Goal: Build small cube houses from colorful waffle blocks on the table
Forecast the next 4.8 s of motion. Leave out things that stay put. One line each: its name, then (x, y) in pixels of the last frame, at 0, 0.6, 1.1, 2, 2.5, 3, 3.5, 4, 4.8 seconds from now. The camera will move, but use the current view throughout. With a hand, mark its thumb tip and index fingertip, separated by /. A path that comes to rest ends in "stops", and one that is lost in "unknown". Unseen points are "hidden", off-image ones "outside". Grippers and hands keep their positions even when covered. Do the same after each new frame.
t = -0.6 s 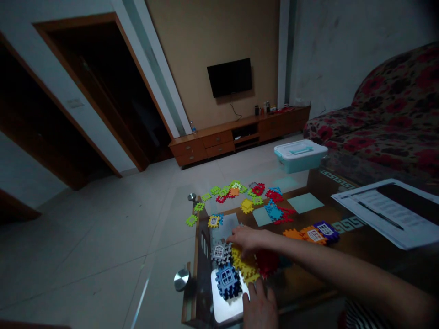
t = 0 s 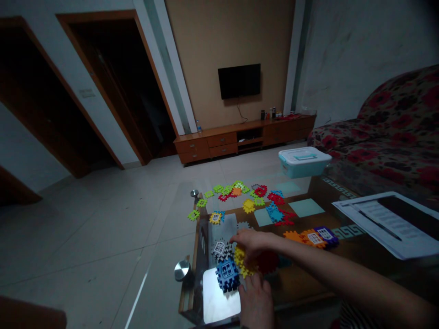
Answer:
stack of yellow waffle blocks: (241, 261) (243, 262) (245, 259) (244, 259) (240, 257) (243, 258) (244, 233) (230, 255) (253, 279)
left hand: (267, 300)/(266, 287) (277, 309)/(266, 276) (268, 293)/(265, 277) (266, 294)/(264, 277) (263, 289)/(264, 277) (266, 292)/(264, 277) (242, 248)/(241, 238) (224, 251)/(233, 241) (246, 260)/(252, 251)
right hand: (248, 269)/(229, 246) (247, 252)/(237, 249) unknown

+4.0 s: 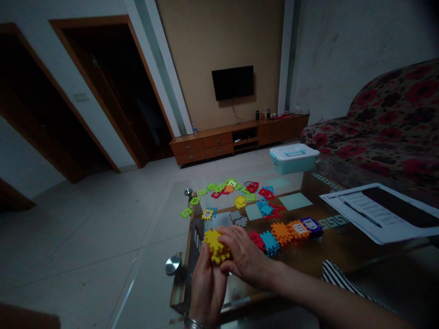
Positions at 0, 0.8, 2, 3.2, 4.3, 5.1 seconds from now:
stack of yellow waffle blocks: (216, 246) (236, 267) (236, 269) (232, 254) (232, 262) (236, 256)
left hand: (210, 241)/(218, 232) (228, 247)/(236, 241) (237, 273)/(247, 256) (257, 326)/(261, 303) (259, 328)/(253, 296) (251, 308)/(257, 295)
right hand: (220, 266)/(216, 243) (235, 280)/(222, 255) (248, 294)/(221, 256) (241, 255)/(232, 245) (241, 270)/(231, 255) (243, 224)/(242, 220)

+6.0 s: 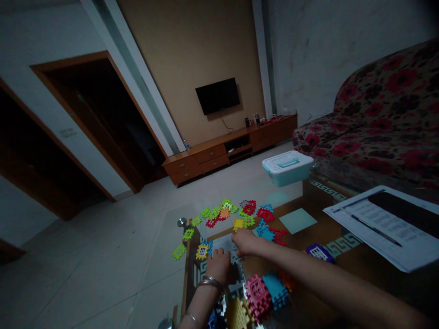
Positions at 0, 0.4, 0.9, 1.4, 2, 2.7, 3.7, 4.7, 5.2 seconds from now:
gray waffle block: (235, 251) (238, 259) (235, 266) (232, 274) hidden hidden hidden hidden hidden
gray waffle block: (244, 204) (244, 204) (244, 204) (244, 204) (249, 202) (242, 233) (228, 277) (226, 286) (225, 291)
right hand: (240, 254)/(237, 245) (248, 257)/(239, 249) (239, 288)/(219, 266) (242, 245)/(237, 239) (260, 213)/(256, 214) (246, 239)/(235, 225) (238, 292)/(222, 268) unknown

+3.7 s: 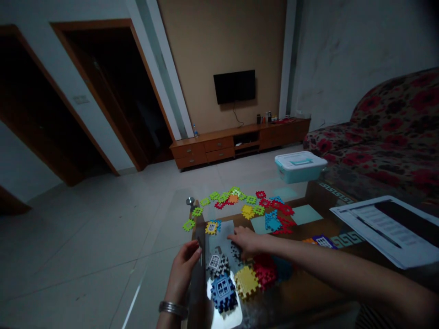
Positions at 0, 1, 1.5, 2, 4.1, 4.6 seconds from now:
small bunch of yellow waffle blocks: (248, 211) (248, 211) hidden hidden (245, 260) (249, 243)
left hand: (203, 248)/(199, 243) (213, 251)/(209, 244) (213, 249)/(208, 244) (219, 245)/(213, 238) (261, 290)/(253, 267) (242, 289)/(242, 258)

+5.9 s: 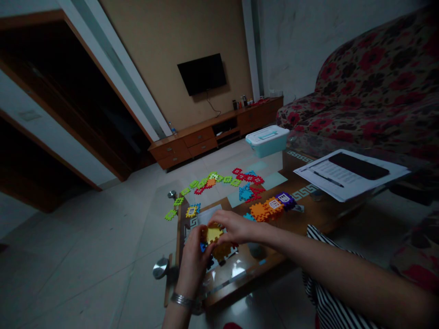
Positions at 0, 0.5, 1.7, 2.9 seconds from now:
left hand: (214, 241)/(210, 230) (213, 256)/(204, 224) (216, 259)/(208, 226) (198, 198)/(199, 193)
right hand: (217, 246)/(208, 232) (224, 251)/(208, 230) (219, 258)/(208, 233) (239, 192)/(236, 187)

